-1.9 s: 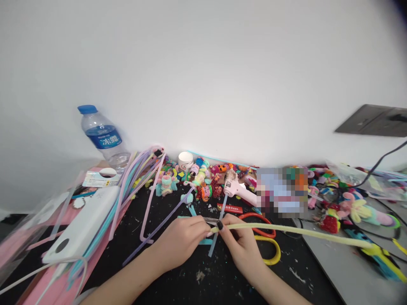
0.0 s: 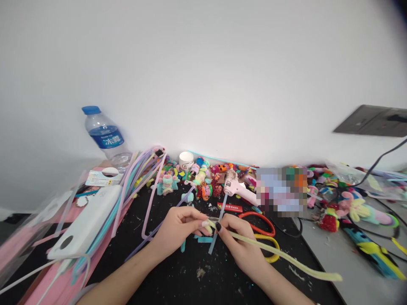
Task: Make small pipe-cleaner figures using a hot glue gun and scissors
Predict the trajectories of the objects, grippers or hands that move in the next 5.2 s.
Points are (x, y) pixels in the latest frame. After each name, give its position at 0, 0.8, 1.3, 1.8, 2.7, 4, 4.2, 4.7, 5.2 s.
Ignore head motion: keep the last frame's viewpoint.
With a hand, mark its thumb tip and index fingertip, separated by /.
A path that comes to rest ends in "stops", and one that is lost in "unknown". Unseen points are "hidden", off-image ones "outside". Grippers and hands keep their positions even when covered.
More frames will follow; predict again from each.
pale yellow pipe cleaner: (261, 246) (250, 253) (243, 252) (235, 226) (235, 223) (241, 228) (236, 227) (228, 237) (224, 234)
left hand: (209, 222)/(208, 222) (210, 219)/(212, 229) (212, 221)/(207, 233) (223, 275)/(211, 282) (214, 230)/(214, 237) (217, 249)/(211, 254) (216, 251)/(207, 259) (208, 219)/(206, 226) (209, 224)/(210, 222)
right hand: (219, 225)/(220, 240) (216, 231)/(216, 243) (213, 234)/(216, 247) (214, 238)/(223, 258) (224, 219)/(225, 236) (215, 232)/(221, 251) (213, 235)/(218, 254) (221, 227)/(225, 246) (221, 227)/(228, 245)

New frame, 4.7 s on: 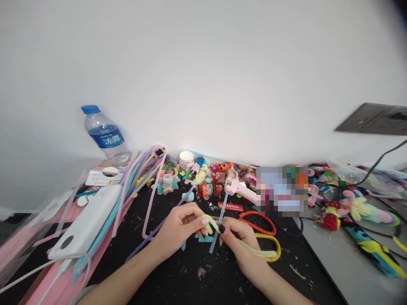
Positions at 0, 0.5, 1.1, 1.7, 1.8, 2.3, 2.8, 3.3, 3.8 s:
pale yellow pipe cleaner: (229, 236) (225, 233) (219, 221) (211, 226) (209, 224) (219, 242) (225, 224) (224, 225) (222, 229)
left hand: (209, 218)/(207, 226) (210, 224)/(211, 221) (205, 215)/(203, 212) (212, 218)/(212, 222) (212, 219)/(209, 225) (223, 262)/(212, 264) (220, 237)/(215, 240) (212, 235)/(220, 239) (211, 222)/(208, 220)
right hand: (222, 227)/(227, 245) (222, 227)/(229, 245) (225, 219)/(229, 239) (217, 231)/(223, 250) (216, 232)/(223, 249) (219, 229)/(224, 246) (225, 218)/(228, 237) (222, 221)/(223, 240) (221, 225)/(225, 244)

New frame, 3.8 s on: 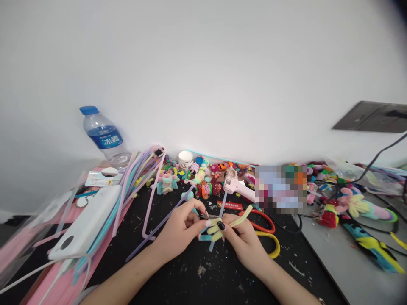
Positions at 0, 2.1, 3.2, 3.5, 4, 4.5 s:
pale yellow pipe cleaner: (221, 227) (189, 184) (199, 188) (200, 192) (198, 191) (195, 193)
red and yellow handled scissors: (254, 229) (292, 219) (232, 217) (229, 217) (224, 220) (224, 221)
left hand: (210, 220)/(208, 218) (186, 190)/(183, 193) (194, 196)/(192, 199) (195, 199)/(195, 202) (193, 199)/(193, 199) (192, 198)/(191, 199)
right hand: (220, 223)/(224, 241) (279, 234)/(287, 233) (236, 221)/(237, 243) (232, 217)/(232, 241) (224, 216)/(230, 244) (225, 218)/(231, 245)

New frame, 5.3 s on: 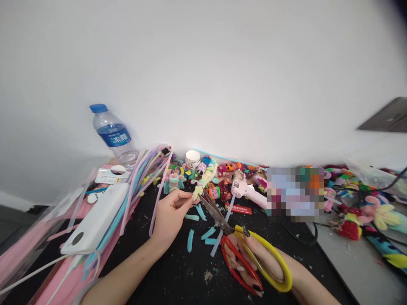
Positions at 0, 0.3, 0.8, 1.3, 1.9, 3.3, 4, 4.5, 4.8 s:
pale yellow pipe cleaner: (199, 191) (202, 194) (201, 195) (201, 195) (201, 195) (203, 195) (196, 186) (191, 187) (190, 196)
red and yellow handled scissors: (235, 235) (235, 232) (235, 231) (235, 231) (234, 232) (234, 232) (265, 240) (285, 245) (266, 233)
left hand: (194, 199)/(192, 199) (196, 202)/(195, 202) (197, 198)/(192, 199) (198, 200)/(192, 203) (196, 202)/(194, 208) (195, 204)/(195, 211) (190, 194)/(186, 197) (186, 195)/(179, 196) (184, 201)/(178, 202)
right hand: (243, 234)/(237, 263) (243, 228)/(237, 256) (241, 226)/(235, 254) (241, 226)/(234, 253) (234, 226)/(237, 254) (233, 222)/(238, 259) unknown

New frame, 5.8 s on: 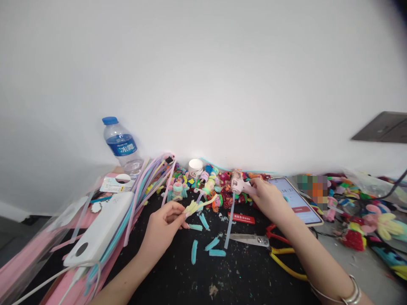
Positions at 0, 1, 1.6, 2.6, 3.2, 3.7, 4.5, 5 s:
pale yellow pipe cleaner: (195, 207) (208, 211) (205, 212) (208, 216) (208, 216) (208, 221) (212, 213) (198, 195)
left hand: (188, 213)/(184, 213) (202, 213)/(198, 212) (199, 213)/(195, 213) (192, 206)/(195, 203) (196, 216)/(202, 214) (204, 223)/(210, 224) (204, 219)/(202, 224) (197, 207)/(201, 207)
right hand: (253, 191)/(250, 187) (223, 219)/(218, 209) (223, 218)/(215, 215) (227, 215)/(217, 211) (230, 215)/(220, 210) (223, 221)/(213, 217) (232, 217)/(224, 208) (297, 255)/(281, 244)

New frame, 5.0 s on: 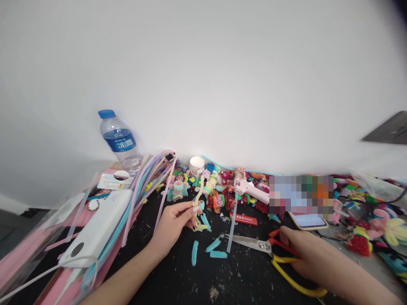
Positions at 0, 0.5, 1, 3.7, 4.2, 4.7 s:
pale yellow pipe cleaner: (199, 194) (200, 195) (198, 191) (211, 201) (211, 202) (200, 207)
red and yellow handled scissors: (271, 248) (305, 239) (246, 214) hidden (239, 234) (244, 223)
left hand: (199, 207)/(202, 206) (196, 205)/(196, 203) (194, 203)/(193, 202) (203, 214)/(204, 216) (203, 216)/(204, 219) (199, 209)/(200, 209)
right hand: (299, 258)/(283, 245) (316, 253)/(333, 251) (246, 231)/(256, 219) unknown

